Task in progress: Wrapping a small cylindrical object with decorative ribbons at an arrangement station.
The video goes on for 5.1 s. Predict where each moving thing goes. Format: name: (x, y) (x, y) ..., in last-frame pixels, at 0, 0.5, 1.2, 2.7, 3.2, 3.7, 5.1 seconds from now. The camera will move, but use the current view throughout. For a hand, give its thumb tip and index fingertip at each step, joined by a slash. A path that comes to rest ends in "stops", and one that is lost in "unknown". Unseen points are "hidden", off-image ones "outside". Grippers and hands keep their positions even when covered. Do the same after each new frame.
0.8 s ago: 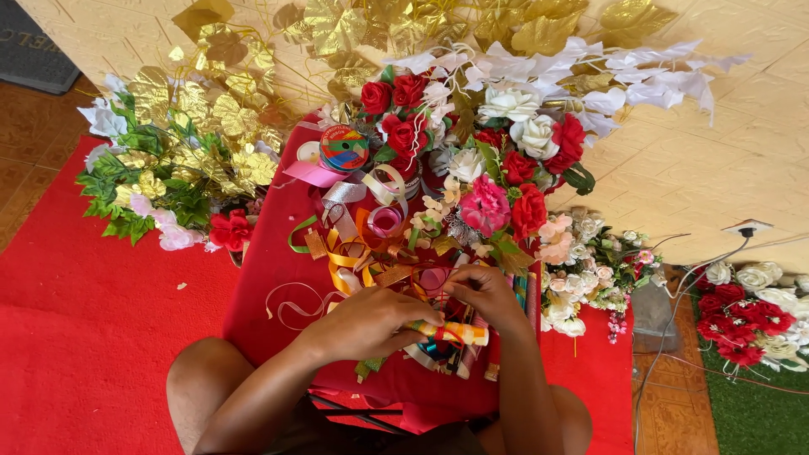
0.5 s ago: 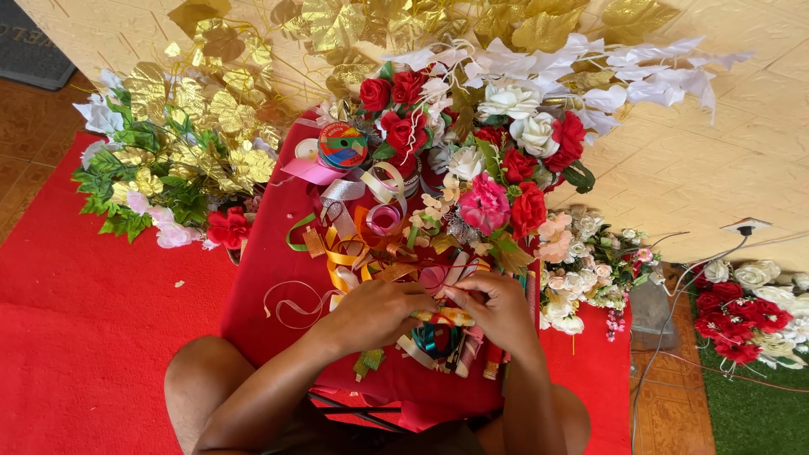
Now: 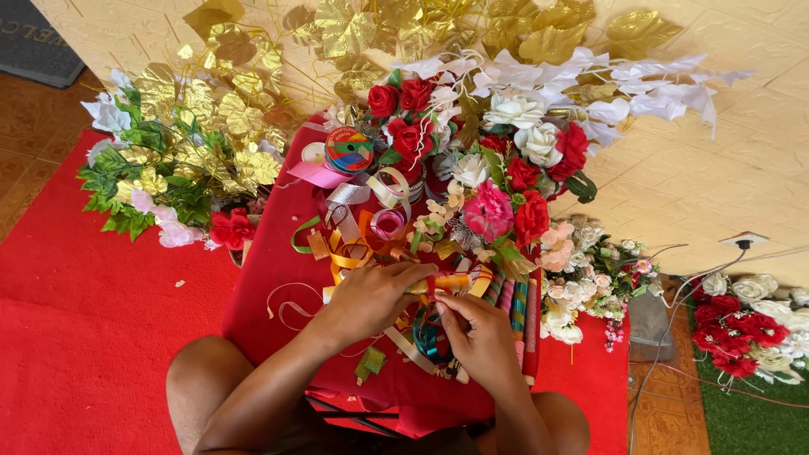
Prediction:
yellow patterned cylindrical stick: (422, 287) (419, 265) (443, 289) (394, 315) (397, 325) (406, 381) (418, 332)
thin red ribbon: (432, 291) (432, 274) (460, 280) (414, 338) (416, 336) (422, 371) (433, 339)
left hand: (418, 295)/(434, 267) (414, 278)/(427, 248) (442, 299)/(446, 278) (393, 326)/(403, 304) (391, 342)/(388, 300) (397, 415)/(417, 364) (414, 349)/(430, 306)
right hand: (439, 310)/(434, 294) (438, 298)/(435, 278) (472, 291)/(454, 285) (430, 359)/(421, 355) (445, 352)/(434, 348) (465, 354)/(453, 338) (442, 364)/(438, 353)

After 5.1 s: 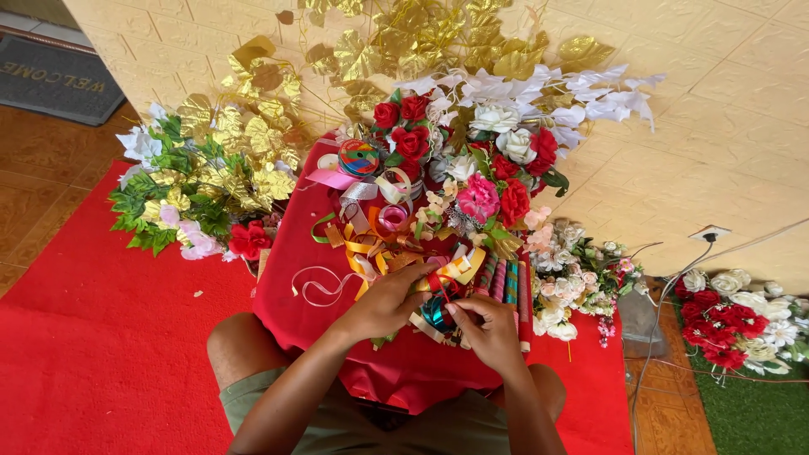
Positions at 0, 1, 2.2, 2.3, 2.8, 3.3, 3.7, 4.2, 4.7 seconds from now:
yellow patterned cylindrical stick: (430, 282) (422, 289) (414, 318) (415, 313) (428, 302) (429, 299) (436, 264) (424, 232) (420, 235)
thin red ribbon: (442, 291) (439, 294) (429, 316) (429, 312) (439, 305) (443, 294) (449, 269) (448, 239) (451, 255)
left hand: (428, 295)/(438, 262) (428, 296)/(425, 277) (419, 330)/(420, 311) (419, 325)/(421, 309) (435, 309)/(444, 288) (439, 292)/(443, 284) (444, 264)/(447, 259) (429, 237)/(433, 226) (431, 239)/(430, 221)
right hand: (451, 310)/(447, 303) (450, 301)/(441, 310) (442, 317)/(439, 318) (442, 319)/(439, 322) (449, 331)/(446, 314) (450, 310)/(444, 298) (453, 277)/(455, 271) (464, 232)/(462, 236) (462, 245)/(458, 245)

